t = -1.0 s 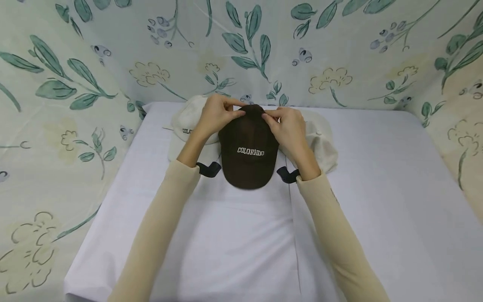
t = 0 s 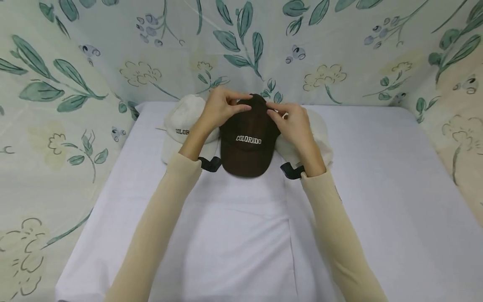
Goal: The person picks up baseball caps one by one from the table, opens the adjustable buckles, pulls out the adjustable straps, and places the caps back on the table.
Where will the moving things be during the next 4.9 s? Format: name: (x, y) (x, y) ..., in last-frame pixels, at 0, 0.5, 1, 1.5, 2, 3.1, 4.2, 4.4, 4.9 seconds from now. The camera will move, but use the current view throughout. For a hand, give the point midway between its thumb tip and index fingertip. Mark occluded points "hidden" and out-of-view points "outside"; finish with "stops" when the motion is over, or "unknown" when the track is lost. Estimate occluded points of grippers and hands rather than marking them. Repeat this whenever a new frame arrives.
white Colorado baseball cap: (312, 138) (312, 138) (312, 138) (312, 138) (323, 149) (314, 183) (309, 181) (300, 182) (289, 176)
left hand: (255, 102) (256, 135) (270, 143) (301, 139) (313, 133) (284, 138) (287, 146) (281, 141) (275, 138)
right hand: (272, 106) (304, 128) (317, 137) (319, 138) (330, 133) (316, 151) (320, 142) (315, 144) (307, 147)

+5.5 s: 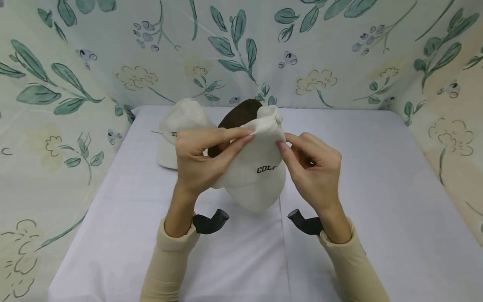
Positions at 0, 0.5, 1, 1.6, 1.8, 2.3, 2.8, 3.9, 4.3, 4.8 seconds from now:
white Colorado baseball cap: (255, 163) (291, 151) (310, 146) (302, 142) (290, 142) (254, 190) (269, 180) (270, 190) (266, 188) (256, 170)
left hand: (253, 138) (259, 157) (277, 165) (281, 153) (274, 150) (275, 155) (282, 157) (279, 159) (272, 158) (265, 154)
right hand: (283, 142) (324, 125) (338, 125) (331, 118) (319, 121) (300, 148) (290, 157) (305, 146) (304, 147) (284, 155)

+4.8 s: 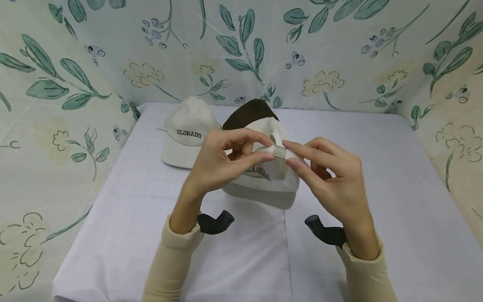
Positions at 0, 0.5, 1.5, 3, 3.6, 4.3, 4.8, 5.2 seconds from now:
white Colorado baseball cap: (264, 170) (267, 176) (273, 177) (268, 182) (273, 174) (273, 178) stops
left hand: (273, 155) (278, 159) (282, 161) (279, 166) (274, 158) (280, 157) (274, 153) (275, 151)
right hand: (293, 156) (294, 160) (292, 160) (285, 170) (285, 164) stops

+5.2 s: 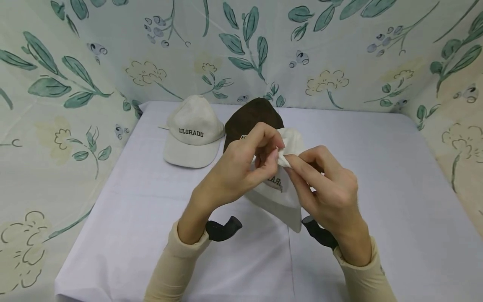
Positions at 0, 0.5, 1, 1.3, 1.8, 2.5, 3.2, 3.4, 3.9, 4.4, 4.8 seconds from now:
white Colorado baseball cap: (278, 180) (276, 179) (272, 176) (268, 181) (271, 181) (270, 188) (269, 193) (266, 193) (266, 184) (258, 185) (261, 185)
left hand: (280, 152) (278, 149) (279, 157) (281, 162) (281, 163) (272, 157) (277, 163) (272, 160) (262, 151) (249, 133) (263, 142)

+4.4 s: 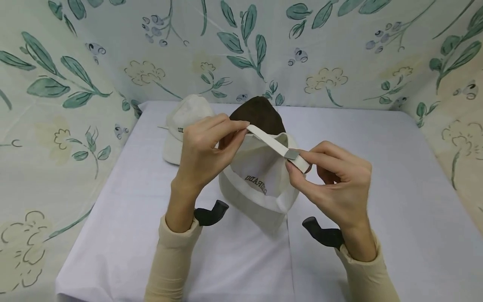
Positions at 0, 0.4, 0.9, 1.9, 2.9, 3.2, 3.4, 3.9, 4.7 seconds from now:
white Colorado baseball cap: (260, 181) (263, 181) (266, 182) (267, 185) (265, 179) (269, 182) (274, 183) (295, 186) (299, 185)
left hand: (250, 129) (264, 137) (268, 140) (250, 139) (247, 136) (254, 142) (255, 146) (262, 154) (297, 163)
right hand: (299, 162) (296, 162) (288, 163) (314, 158) (313, 152) (320, 151) (329, 154) (338, 155) (300, 168)

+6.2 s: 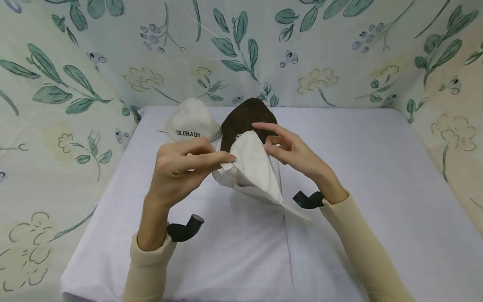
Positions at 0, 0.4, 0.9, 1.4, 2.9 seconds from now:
white Colorado baseball cap: (254, 170) (255, 182) (249, 181) (248, 188) hidden
left hand: (230, 156) (218, 151) (230, 158) (258, 157) unknown
right hand: (264, 139) (275, 149) (276, 151) (267, 157) unknown

